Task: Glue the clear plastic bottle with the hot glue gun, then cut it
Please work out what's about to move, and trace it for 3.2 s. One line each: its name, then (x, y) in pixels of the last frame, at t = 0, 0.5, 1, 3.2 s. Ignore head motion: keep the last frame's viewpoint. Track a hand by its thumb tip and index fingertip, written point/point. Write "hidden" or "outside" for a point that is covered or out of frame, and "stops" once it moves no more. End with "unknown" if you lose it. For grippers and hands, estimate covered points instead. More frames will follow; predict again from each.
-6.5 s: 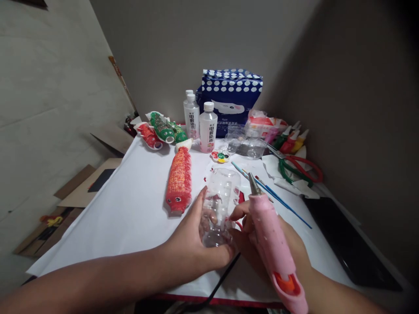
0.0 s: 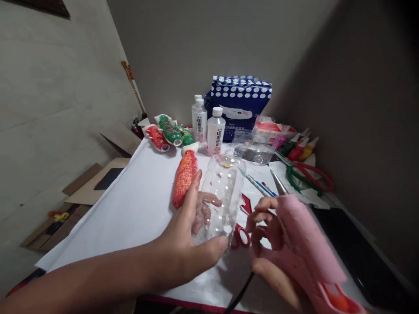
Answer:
clear plastic bottle: (223, 199) (232, 214) (239, 232) (213, 256)
pink hot glue gun: hidden (291, 236) hidden (290, 207)
left hand: (228, 235)/(197, 174) (241, 258)/(214, 188) (233, 279)/(223, 197) (204, 232)/(245, 234)

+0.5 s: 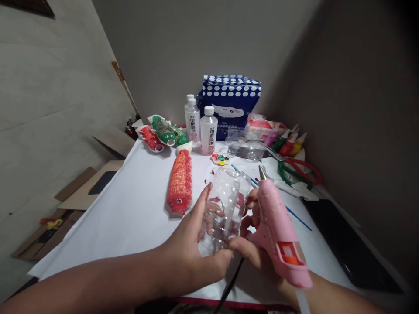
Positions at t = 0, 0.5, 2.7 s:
clear plastic bottle: (224, 209) (231, 226) (204, 250)
pink hot glue gun: (278, 227) hidden (280, 201)
left hand: (232, 251)/(206, 185) (225, 271)/(216, 194) (194, 227)/(235, 228)

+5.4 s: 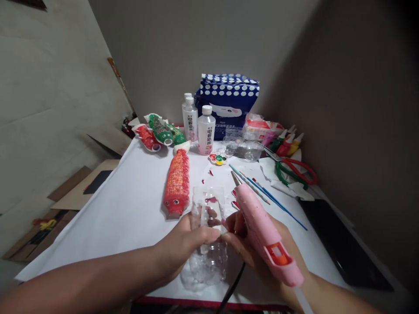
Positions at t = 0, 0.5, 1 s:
clear plastic bottle: (207, 239) (216, 244) (213, 249)
left hand: (221, 232)/(222, 215) (227, 232)/(235, 214) (233, 244)/(232, 209)

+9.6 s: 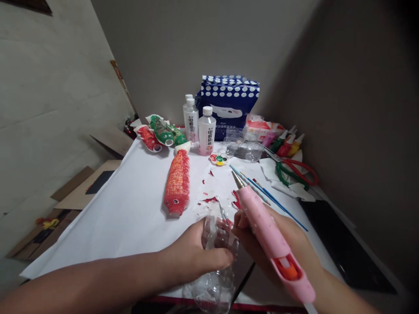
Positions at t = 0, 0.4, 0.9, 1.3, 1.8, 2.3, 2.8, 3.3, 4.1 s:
clear plastic bottle: (217, 262) (218, 262) (217, 262) (215, 260) (215, 263) (218, 266) (216, 256) (206, 265) (202, 253)
pink hot glue gun: (268, 235) (258, 246) (255, 229) (255, 222) (255, 216) (262, 214) (278, 199) (267, 201) (274, 198)
small white fin piece: hidden hidden hidden hidden hidden hidden (228, 232) (210, 242) (208, 219)
left hand: (238, 259)/(237, 240) (245, 249)/(243, 240) (238, 238)/(243, 227) (223, 222)/(234, 232) (231, 230)/(234, 238) (232, 238)/(231, 232) (233, 267)/(232, 238) (213, 277)/(228, 241) (211, 237)/(222, 226)
right hand: (240, 233)/(249, 237) (244, 240)/(248, 246) (237, 224)/(243, 229) (233, 225)/(242, 226) (227, 235)/(232, 216) (229, 227)/(241, 220) (246, 209)/(250, 206) (270, 213)/(270, 216) (252, 211)/(255, 211)

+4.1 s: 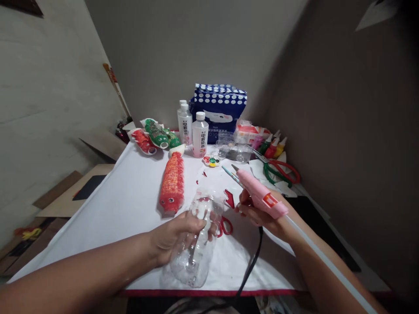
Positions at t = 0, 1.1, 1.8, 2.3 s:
clear plastic bottle: (196, 242) (199, 238) (197, 240) (202, 252)
pink hot glue gun: (259, 192) (264, 208) (259, 215) (265, 250)
small white fin piece: hidden (226, 217) (220, 229) (220, 231)
left hand: (204, 226)/(214, 218) (211, 229)/(223, 210) (212, 226)/(219, 205) (215, 217)/(222, 215)
right hand: (241, 205)/(243, 205) (231, 221)/(232, 213) (224, 229)/(229, 222) (242, 245)/(231, 241)

